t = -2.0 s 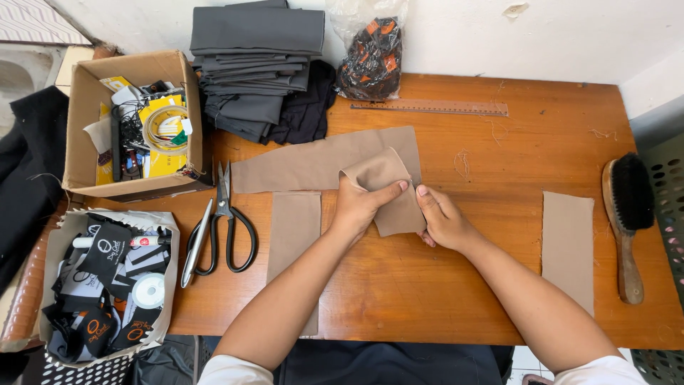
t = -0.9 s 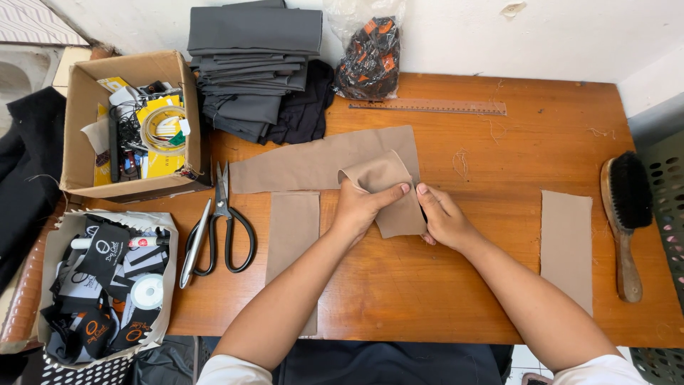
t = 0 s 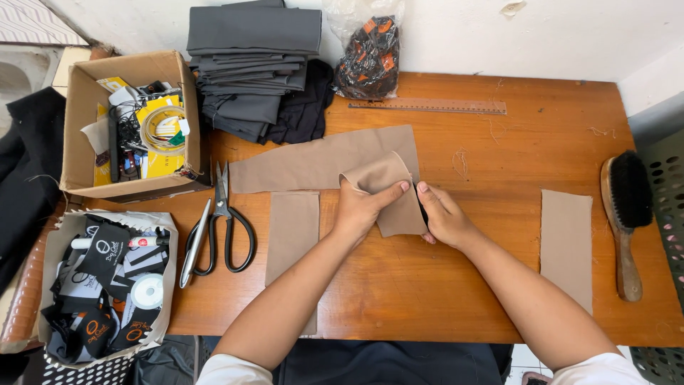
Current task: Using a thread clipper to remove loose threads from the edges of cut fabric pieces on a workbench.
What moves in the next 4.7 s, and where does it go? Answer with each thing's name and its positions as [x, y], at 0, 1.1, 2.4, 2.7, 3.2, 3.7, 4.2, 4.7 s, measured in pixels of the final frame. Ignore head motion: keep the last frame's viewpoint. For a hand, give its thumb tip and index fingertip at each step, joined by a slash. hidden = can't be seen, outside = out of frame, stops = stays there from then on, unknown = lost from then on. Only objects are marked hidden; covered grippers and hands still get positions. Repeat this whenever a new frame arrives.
left hand: [417, 187]/[395, 163] [416, 188]/[395, 162] [417, 184]/[400, 162] [416, 186]/[400, 164] [418, 188]/[402, 164] [416, 185]/[401, 167] [416, 181]/[404, 170] [419, 184]/[405, 172]

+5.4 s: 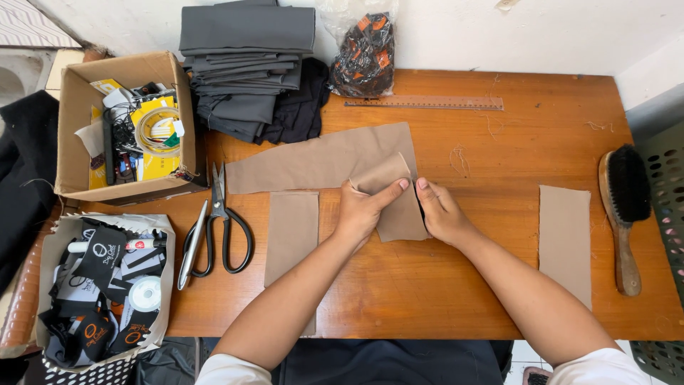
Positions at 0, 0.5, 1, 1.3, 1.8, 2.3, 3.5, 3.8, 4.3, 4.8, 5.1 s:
left hand: [416, 183]/[403, 170] [415, 183]/[403, 170] [405, 179]/[400, 167] [407, 179]/[400, 170] [411, 177]/[402, 171] [409, 176]/[400, 169] [415, 179]/[403, 171] [416, 180]/[404, 172] [417, 182]/[407, 174] [391, 179]/[388, 173] [385, 156]/[394, 154]
right hand: [422, 174]/[411, 209] [423, 176]/[413, 213] [422, 176]/[410, 212] [422, 177]/[411, 212] [424, 176]/[405, 207] [426, 177]/[413, 212] [426, 182]/[402, 203] [426, 182]/[398, 199] [426, 177]/[400, 202] [422, 179]/[410, 213] [422, 178]/[409, 213]

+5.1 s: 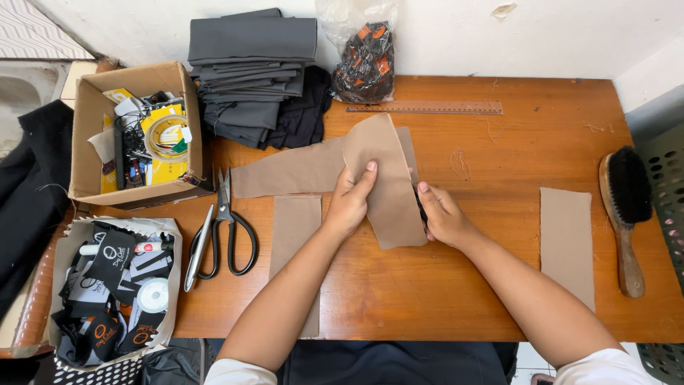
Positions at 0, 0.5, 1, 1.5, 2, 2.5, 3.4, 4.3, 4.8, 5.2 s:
left hand: [386, 158]/[395, 157] [414, 186]/[397, 168] [414, 179]/[396, 169] [415, 181]/[395, 169] [411, 180]/[393, 169] [411, 180]/[394, 170] [415, 181]/[397, 171] [414, 183]/[397, 172] [416, 183]/[401, 172] [419, 184]/[403, 172]
right hand: [423, 181]/[411, 215] [421, 182]/[412, 215] [424, 185]/[398, 201] [423, 185]/[398, 205] [424, 182]/[401, 210] stops

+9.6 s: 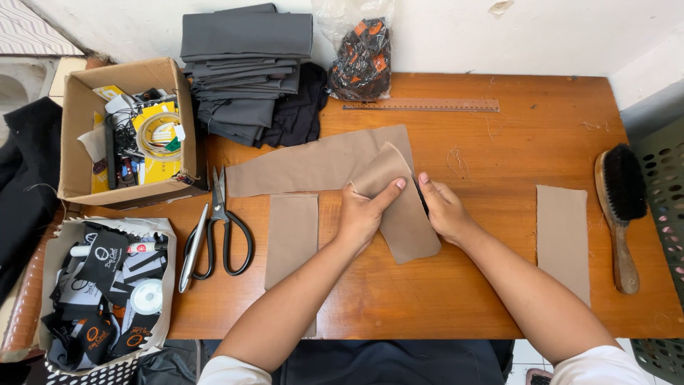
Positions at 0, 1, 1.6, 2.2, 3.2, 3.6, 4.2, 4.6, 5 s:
left hand: [411, 180]/[402, 170] [414, 182]/[404, 172] [408, 178]/[400, 168] [375, 167]/[372, 150] [402, 179]/[389, 181] [392, 192]/[385, 178] [385, 180]/[375, 170] [388, 174]/[384, 165] [380, 167]/[379, 164]
right hand: [422, 172]/[404, 202] [423, 171]/[412, 208] [430, 171]/[407, 199] [405, 212]/[406, 206] [444, 167]/[418, 179] [421, 181]/[422, 162] [413, 185]/[421, 174] [414, 176]/[415, 168] [406, 198]/[430, 192]

